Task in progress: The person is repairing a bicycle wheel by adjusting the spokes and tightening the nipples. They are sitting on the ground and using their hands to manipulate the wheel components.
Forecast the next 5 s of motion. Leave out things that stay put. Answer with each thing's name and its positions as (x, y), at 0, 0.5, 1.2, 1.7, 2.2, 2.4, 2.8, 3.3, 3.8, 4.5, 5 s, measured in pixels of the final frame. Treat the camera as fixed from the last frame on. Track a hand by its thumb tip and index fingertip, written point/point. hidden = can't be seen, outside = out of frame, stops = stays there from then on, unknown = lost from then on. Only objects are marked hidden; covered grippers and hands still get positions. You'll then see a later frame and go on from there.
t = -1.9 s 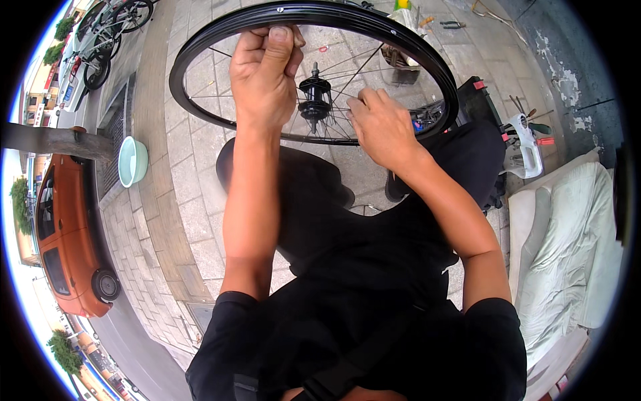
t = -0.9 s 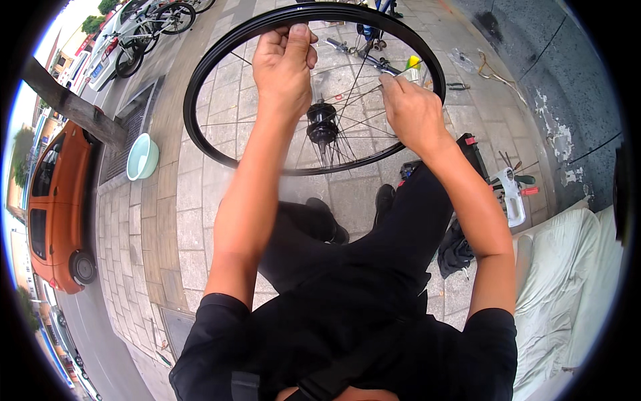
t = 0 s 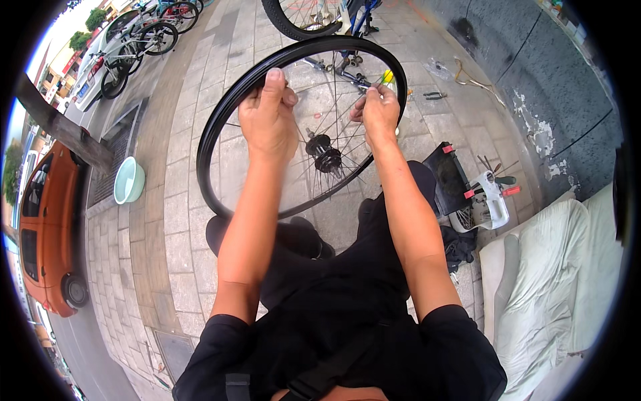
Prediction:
black spoked bicycle wheel without tire: (316, 142) (326, 148) (329, 153) (328, 155) (323, 152) (331, 148) (329, 150) (326, 137) (320, 160) (313, 177) (319, 176)
left hand: (270, 72)/(278, 78) (231, 117)/(262, 103) (321, 57)/(300, 41) (304, 60)/(293, 44) (291, 72)/(287, 60) (296, 72)/(296, 56) (288, 71)/(283, 49) (251, 55)/(245, 32) (264, 138)/(266, 123) (291, 192)/(289, 180) (305, 183)/(302, 174)
right hand: (371, 88)/(370, 86) (343, 70)/(340, 62) (358, 71)/(347, 102) (308, 93)/(316, 125) (315, 96)/(336, 106) (324, 67)/(302, 81) (328, 63)/(313, 66) (315, 46)/(305, 42) (310, 150)/(307, 145) (306, 178)/(302, 172) (309, 176)/(306, 169)

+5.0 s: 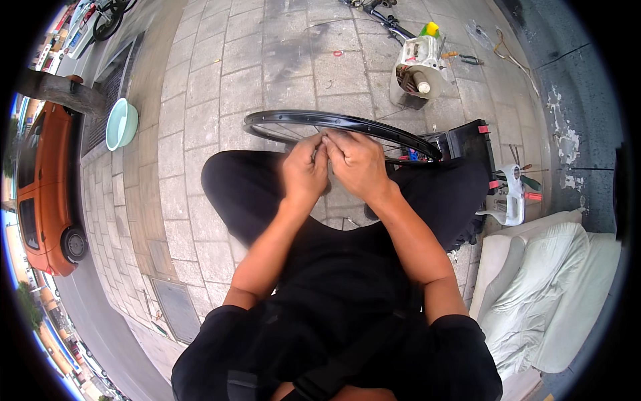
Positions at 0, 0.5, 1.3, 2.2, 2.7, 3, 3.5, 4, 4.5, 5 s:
black spoked bicycle wheel without tire: (344, 140) (345, 141) (321, 138) (319, 137) (328, 136) (337, 140) (353, 126) (363, 114) (342, 118) (323, 128)
left hand: (324, 145)/(321, 134) (334, 149)/(333, 134) (338, 132)/(343, 121) (336, 131)/(338, 129) (314, 133)/(325, 123) (265, 103)/(287, 107) (302, 74)/(313, 90) (315, 75)/(321, 95) (329, 83)/(347, 100) (348, 89)/(357, 104)
right hand: (331, 141)/(329, 131) (337, 149)/(337, 140) (373, 131)/(382, 116) (366, 139)/(377, 121) (366, 157)/(378, 130) (510, 189)/(506, 185) (438, 188)/(438, 191) (435, 182)/(437, 188) (457, 195)/(459, 187) (486, 149)/(488, 147)

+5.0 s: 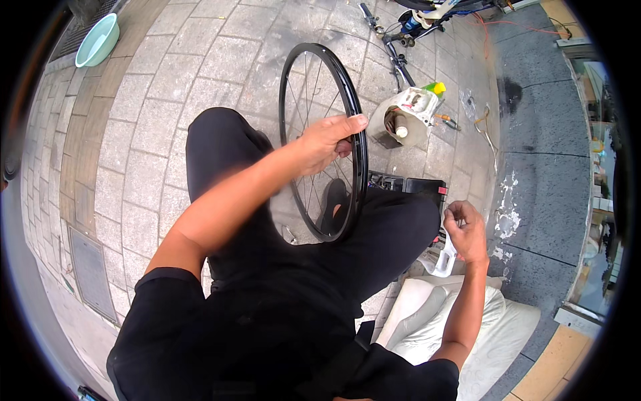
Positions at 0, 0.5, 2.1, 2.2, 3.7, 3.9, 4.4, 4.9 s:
left hand: (364, 118)/(363, 134) (367, 123)/(369, 139) (369, 118)/(376, 136) (370, 119)/(377, 137) (365, 123)/(372, 141) (363, 126)/(368, 145) stops
right hand: (450, 213)/(452, 211) (379, 157)/(383, 151) (372, 157)/(375, 146) (371, 159)/(376, 149) (367, 160)/(370, 152) (367, 166)/(368, 153) stops

